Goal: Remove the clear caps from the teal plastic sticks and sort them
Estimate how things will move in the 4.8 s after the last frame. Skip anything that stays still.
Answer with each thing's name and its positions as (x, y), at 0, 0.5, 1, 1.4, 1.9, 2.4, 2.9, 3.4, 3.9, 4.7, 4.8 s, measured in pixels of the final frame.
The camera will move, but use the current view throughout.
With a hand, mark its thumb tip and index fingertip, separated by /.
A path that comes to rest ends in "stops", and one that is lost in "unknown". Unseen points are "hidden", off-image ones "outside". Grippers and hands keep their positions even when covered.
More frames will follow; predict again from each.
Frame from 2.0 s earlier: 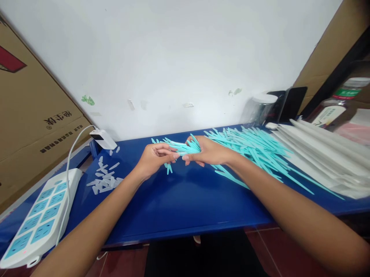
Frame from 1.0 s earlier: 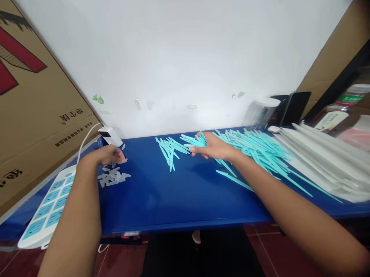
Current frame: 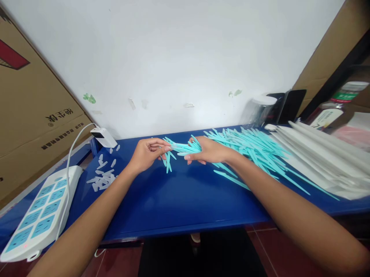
bundle of teal plastic sticks: (189, 148) (189, 149) (189, 146) (191, 143) (191, 143) (193, 142) (191, 146) (190, 147) (189, 148) (187, 150) (187, 150)
left hand: (171, 149)/(170, 147) (173, 148)/(171, 149) (175, 148)/(172, 150) (170, 147)/(167, 148) (149, 145)/(144, 145) (124, 166)/(113, 163) (153, 139)/(152, 135) (167, 144)/(167, 140) (172, 148)/(170, 145) (177, 151)/(171, 149) (177, 151)/(172, 150)
right hand: (185, 161)/(187, 153) (183, 163)/(187, 159) (182, 157)/(188, 157) (183, 152)/(193, 156) (185, 151)/(196, 157) (188, 149)/(195, 151) (184, 154)/(194, 158) (183, 155)/(193, 159) (183, 157)/(192, 158) (183, 161)/(193, 166) (183, 161)/(193, 165)

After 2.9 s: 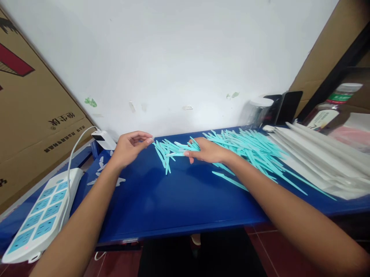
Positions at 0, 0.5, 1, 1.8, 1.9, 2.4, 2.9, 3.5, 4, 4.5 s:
bundle of teal plastic sticks: (189, 148) (188, 149) (187, 149) (185, 152) (185, 152) (185, 154) (190, 146) (186, 149) (183, 153) (181, 153)
left hand: (152, 141)/(151, 137) (166, 146)/(166, 142) (171, 150)/(170, 147) (176, 153)/(170, 151) (175, 152)/(171, 151) (176, 156)/(175, 155) (167, 143)/(166, 139) (173, 148)/(175, 147) (180, 153)/(176, 158) (173, 147)/(168, 152)
right hand: (183, 156)/(193, 160) (182, 156)/(192, 161) (182, 158)/(190, 160) (181, 163)/(191, 167) (181, 162)/(191, 167) (182, 167)/(191, 169) (184, 156)/(193, 158) (182, 159)/(189, 159) (176, 168)/(187, 170) (182, 149)/(192, 165)

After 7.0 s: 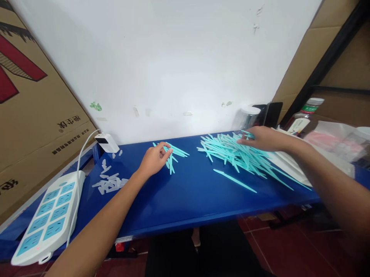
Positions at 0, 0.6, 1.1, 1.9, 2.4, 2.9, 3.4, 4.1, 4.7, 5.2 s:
single teal plastic stick: (235, 181) (214, 171) (200, 150) (197, 153) (197, 151) (196, 151) hidden hidden hidden hidden
pile of clear plastic caps: (110, 182) (110, 182) (109, 182) (122, 165) (144, 156) (150, 156) (156, 155) stops
small bunch of teal plastic sticks: hidden (213, 160) (201, 144) (197, 150) (197, 148) (197, 148) (197, 146) (194, 153) (180, 154) (198, 140)
left hand: (172, 151)/(171, 149) (126, 173)/(126, 165) (132, 176)/(111, 163) (140, 164)/(126, 151) (155, 152)/(148, 147) (153, 152)/(148, 160) (153, 140)/(147, 151) (156, 136)/(154, 142) (160, 140)/(164, 146) (188, 142)/(187, 149)

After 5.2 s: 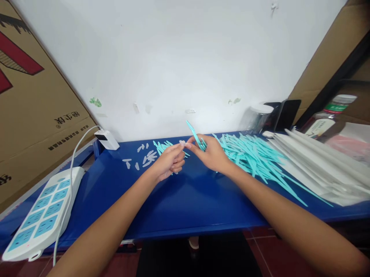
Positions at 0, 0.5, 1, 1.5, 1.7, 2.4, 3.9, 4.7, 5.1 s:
small bunch of teal plastic sticks: (199, 142) (197, 143) (207, 144) (204, 152) (214, 141) (201, 151) (193, 155) (185, 143) (180, 142)
left hand: (187, 142)/(186, 150) (186, 141)/(183, 152) (176, 141)/(173, 147) (184, 154)/(180, 158) (178, 142)/(178, 154) (185, 148)/(185, 151) (188, 154)/(183, 163) (176, 144)/(171, 154) (172, 142)/(167, 152)
right hand: (187, 144)/(187, 146) (186, 146)/(186, 147) (193, 147)/(196, 155) (190, 161)/(194, 167) (199, 147)/(205, 154) (195, 159)/(195, 141) (195, 160)/(193, 147) (213, 121)/(200, 128) (191, 149)/(193, 150)

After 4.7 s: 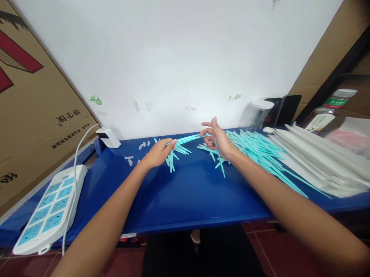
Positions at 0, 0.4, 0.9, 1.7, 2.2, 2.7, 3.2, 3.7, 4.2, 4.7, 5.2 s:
small bunch of teal plastic sticks: (186, 139) (181, 138) (183, 143) (191, 148) (193, 142) (193, 142) (192, 141) (192, 142) (191, 144) (194, 139) (193, 140)
left hand: (177, 140)/(173, 151) (173, 139)/(169, 149) (176, 142)/(172, 151) (186, 149)/(181, 156) (176, 140)/(175, 147) (176, 138)/(176, 147) (178, 147)/(180, 144) (180, 141)/(180, 145) (183, 142)/(180, 147) (176, 136)/(178, 144) (177, 139)/(174, 143)
right hand: (214, 116)/(201, 124) (192, 145)/(195, 146) (193, 156)/(194, 158) (192, 148)/(198, 151) (195, 139)/(205, 149) (194, 139)/(203, 146) stops

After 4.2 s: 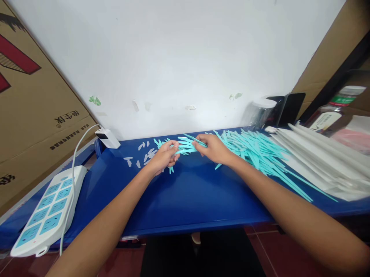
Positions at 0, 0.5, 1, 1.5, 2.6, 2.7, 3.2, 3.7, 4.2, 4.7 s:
left hand: (182, 142)/(179, 148) (175, 137)/(177, 144) (176, 140)/(173, 143) (173, 140)/(173, 143) (169, 134)/(174, 149) (167, 133)/(172, 151) (176, 144)/(173, 149) (177, 141)/(178, 146) (176, 137)/(175, 145) (174, 139)/(171, 149)

